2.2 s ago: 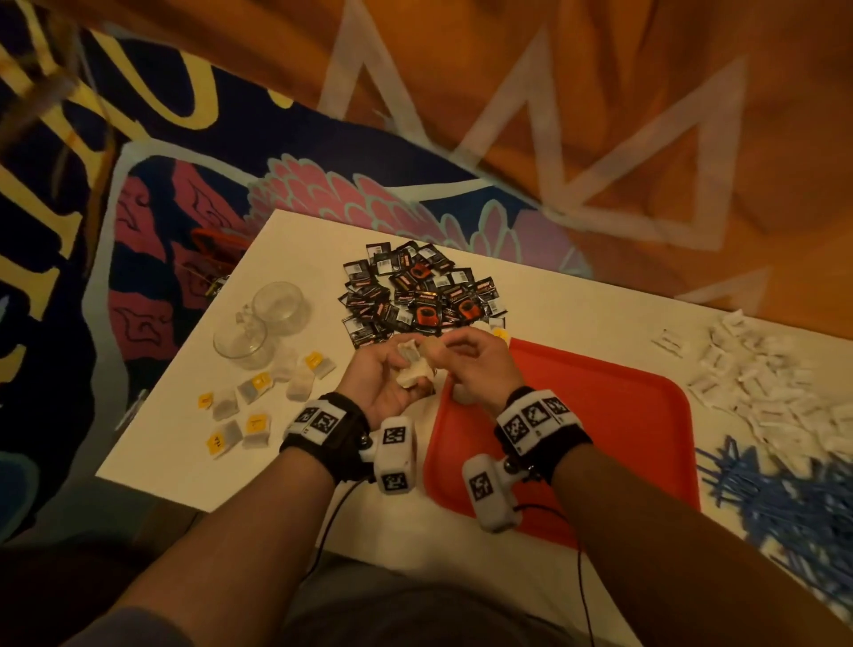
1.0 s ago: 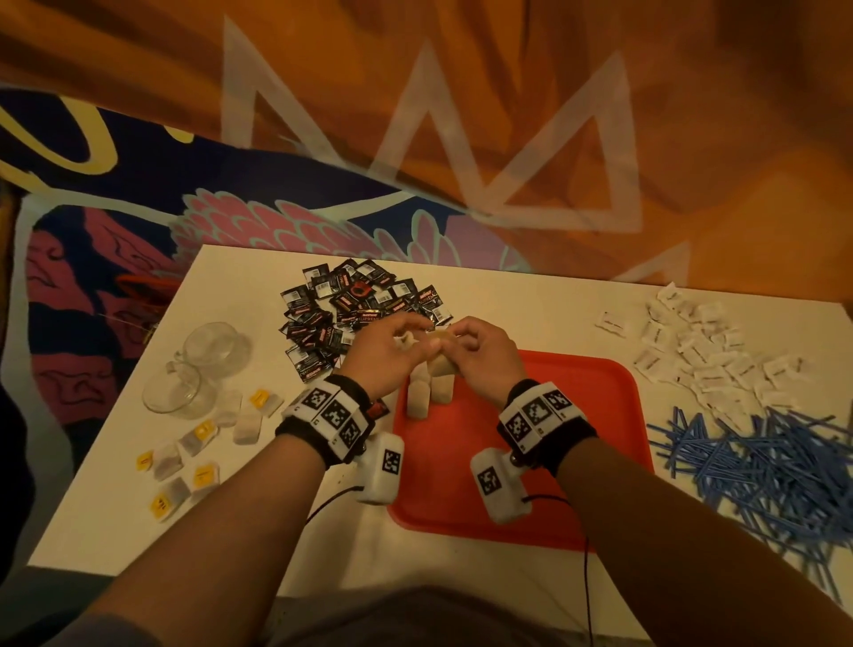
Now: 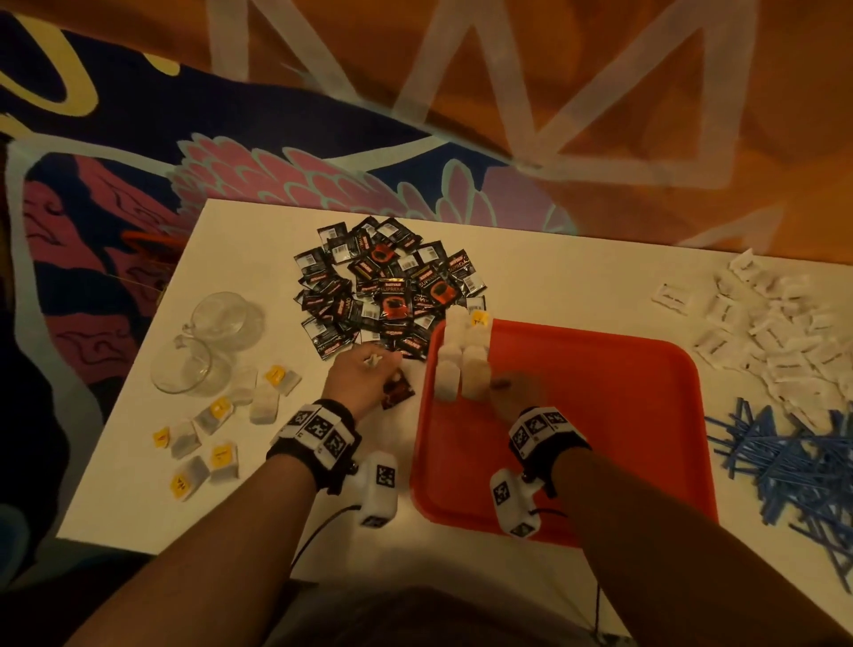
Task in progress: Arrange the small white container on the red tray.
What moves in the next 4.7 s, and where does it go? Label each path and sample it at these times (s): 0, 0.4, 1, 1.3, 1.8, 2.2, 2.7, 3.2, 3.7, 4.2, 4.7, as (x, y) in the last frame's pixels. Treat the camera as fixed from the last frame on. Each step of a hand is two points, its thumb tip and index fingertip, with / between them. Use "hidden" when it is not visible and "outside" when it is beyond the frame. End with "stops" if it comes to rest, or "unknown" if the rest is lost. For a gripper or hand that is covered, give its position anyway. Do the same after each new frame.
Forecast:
white tea bag: hidden hidden (415, 375) (429, 384) (466, 359) (476, 355) (469, 356) (444, 385) (446, 407) stops
left hand: (401, 349)/(401, 359) (386, 356)/(388, 364) (419, 336)/(432, 353) (431, 341)/(445, 359) (418, 365)/(436, 361) (468, 340)/(466, 344) (458, 344)/(458, 348) (436, 356)/(435, 362) (389, 384)/(392, 388) (380, 374)/(386, 386) (409, 329)/(444, 368)
right hand: (494, 384)/(487, 384) (491, 392)/(488, 396) (422, 391)/(426, 367) (442, 372)/(446, 374) (475, 350)/(475, 352) (472, 353)/(477, 342) (461, 363)/(462, 341) (450, 394)/(456, 385) (462, 402)/(459, 405) (464, 402)/(465, 409) (425, 389)/(432, 375)

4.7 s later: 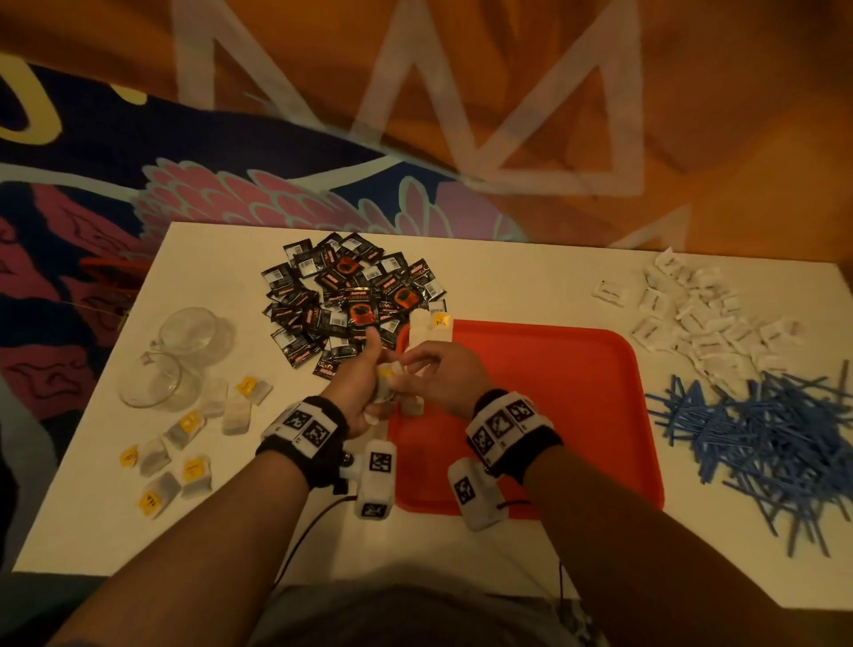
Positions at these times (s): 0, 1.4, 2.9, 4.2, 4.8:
tea bag with yellow tag: (386, 379) (440, 334) (436, 393) stops
white tea bag: hidden hidden hidden (403, 366) (414, 350)
left hand: (374, 324)/(409, 360) (429, 333)/(428, 330) (362, 359)/(373, 362) (400, 363)/(420, 352) (407, 327)/(410, 329)
right hand: (392, 378)/(398, 366) (440, 349)/(445, 346) (438, 392)/(450, 391) (412, 356)/(411, 359) (415, 369)/(424, 362)

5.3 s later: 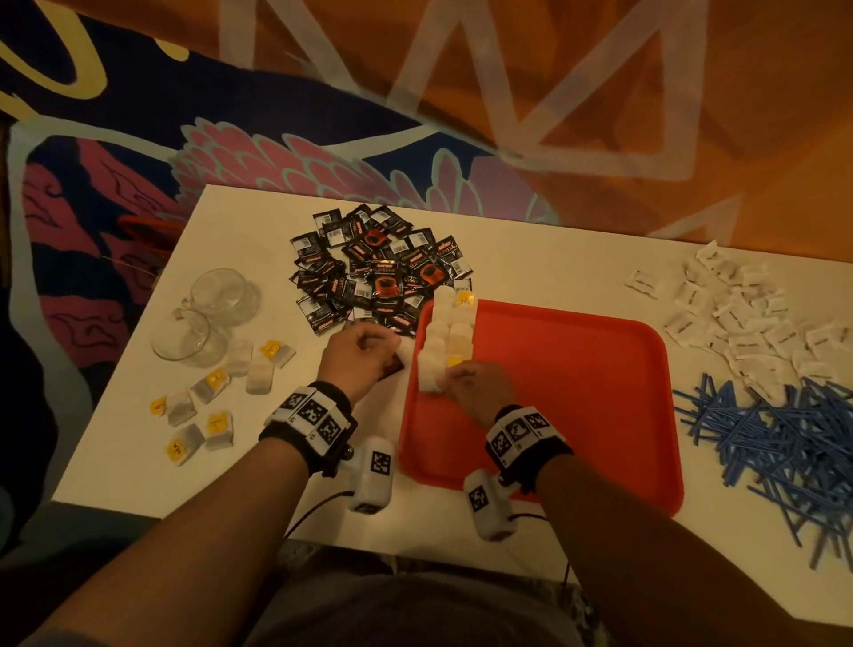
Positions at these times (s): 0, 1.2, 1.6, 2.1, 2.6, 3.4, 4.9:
white tea bag: (431, 376) (426, 395) stops
tea bag with yellow tag: (277, 352) (277, 352) (277, 352) (314, 387) (335, 390) (398, 317) (453, 395)
left hand: (395, 336)/(396, 335) (301, 388)/(298, 375) (284, 399)/(288, 359) (314, 381)/(272, 372) (343, 386)/(340, 391) (405, 329)/(410, 329) (384, 348)/(387, 359)
right hand: (439, 377)/(441, 375) (432, 401)/(428, 394) (435, 407)/(432, 408) (409, 412)/(408, 409) (411, 410)/(410, 409) (411, 311)/(417, 313) (458, 396)/(462, 399)

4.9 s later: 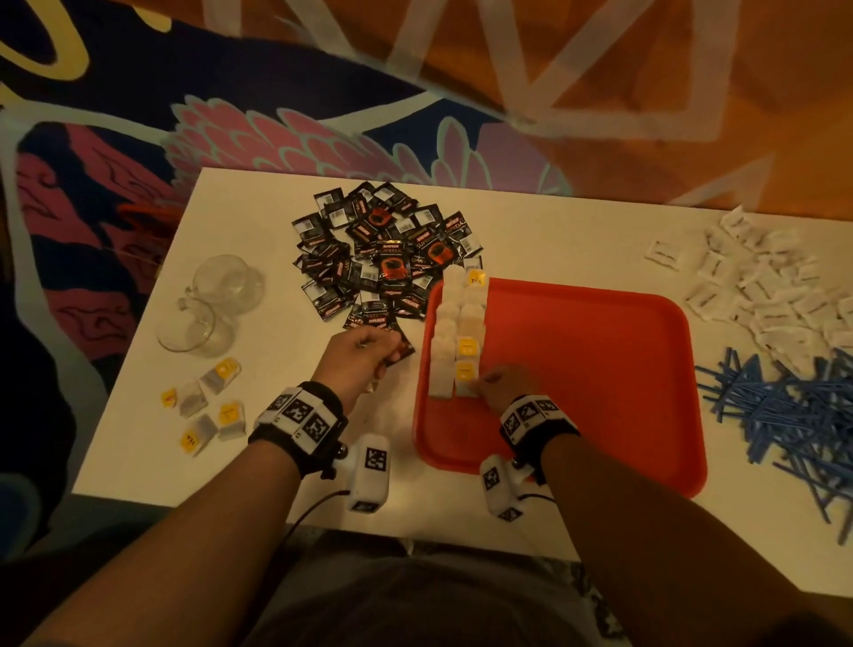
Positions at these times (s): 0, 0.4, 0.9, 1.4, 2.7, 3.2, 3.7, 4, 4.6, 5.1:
white tea bag: hidden hidden (442, 329) (488, 296) (439, 397) (441, 389) stops
white tea bag: hidden hidden hidden hidden hidden (381, 370) (443, 335) (489, 301) (476, 338) (466, 393)
left hand: (394, 333)/(397, 344) (402, 314)/(400, 338) (420, 271)/(451, 312) (479, 275)/(482, 269) (363, 343)/(368, 347) (377, 309)/(403, 336) (433, 267)/(467, 309) (477, 292)/(481, 294) (446, 308)/(445, 310) (433, 399)/(431, 400)
right hand: (472, 379)/(476, 381) (478, 376)/(484, 377) (441, 324)/(449, 318) (499, 283)/(507, 287) (452, 395)/(452, 400) (428, 371)/(439, 362) (444, 316)/(443, 319) (471, 292)/(485, 282) (482, 340)/(486, 335) (466, 399)/(477, 396)

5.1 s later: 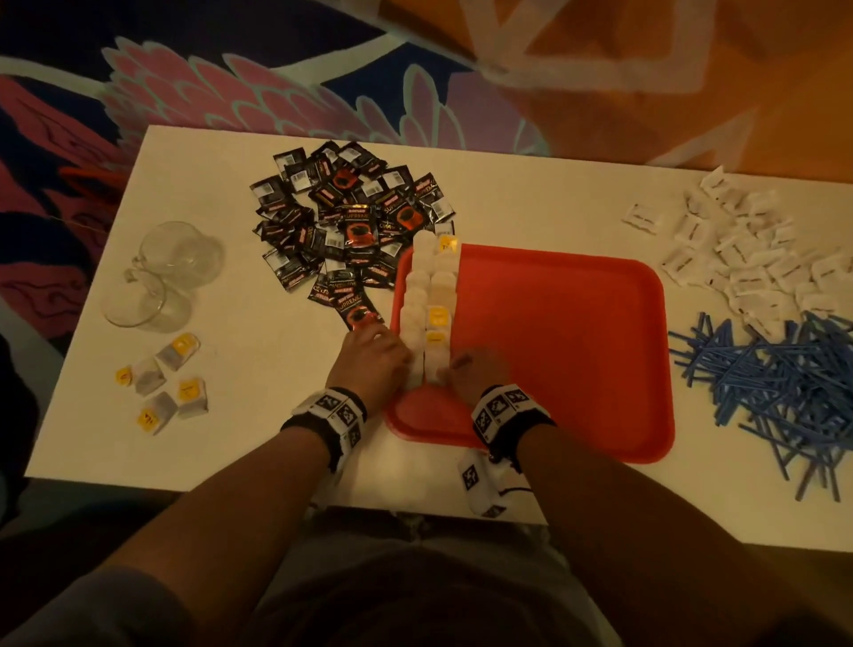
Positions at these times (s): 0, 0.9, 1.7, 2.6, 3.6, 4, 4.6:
tea bag with yellow tag: (177, 351) (177, 351) (177, 351) (177, 351) (299, 346) (309, 347) (316, 341)
left hand: (401, 372)/(400, 372) (401, 375)/(408, 356) (400, 328)/(401, 308) (198, 391)/(195, 359) (290, 382)/(299, 364) (288, 355)/(290, 354) (325, 339)/(309, 335)
right hand: (437, 370)/(449, 367) (436, 351)/(426, 334) (438, 326)/(466, 308) (350, 364)/(355, 340) (320, 388)/(323, 373) (336, 376)/(338, 367) (351, 370)/(354, 365)

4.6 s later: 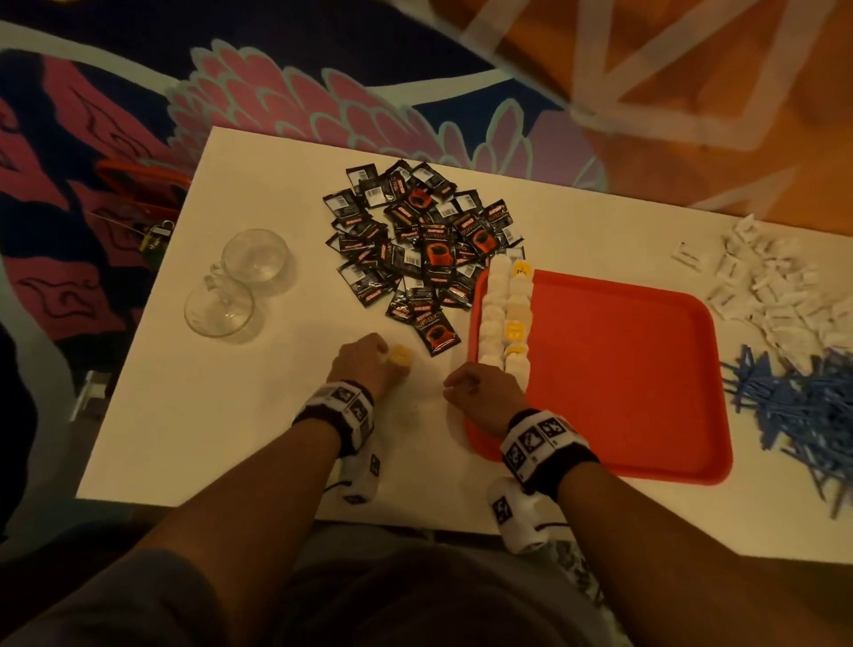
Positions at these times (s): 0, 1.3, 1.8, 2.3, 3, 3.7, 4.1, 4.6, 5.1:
tea bag with yellow tag: (399, 358) (577, 286) (586, 317) (515, 388) (490, 390) (540, 414) stops
tea bag with yellow tag: hidden hidden hidden hidden hidden (507, 334) (564, 305) (600, 298) (636, 258)
left hand: (407, 356)/(385, 351) (561, 266)/(564, 264) (566, 296)/(571, 298) (477, 326)/(477, 337) (435, 329)/(435, 341) (486, 271)/(488, 304) (445, 275)/(462, 278) (451, 284)/(451, 297) (562, 244)/(566, 244)
right hand: (446, 389)/(446, 384) (558, 285)/(570, 284) (578, 325)/(579, 324) (520, 391)/(519, 393) (503, 395)/(503, 396) (486, 323)/(505, 319) (531, 280)/(541, 281) (550, 276)/(556, 260) (545, 284)/(566, 223)

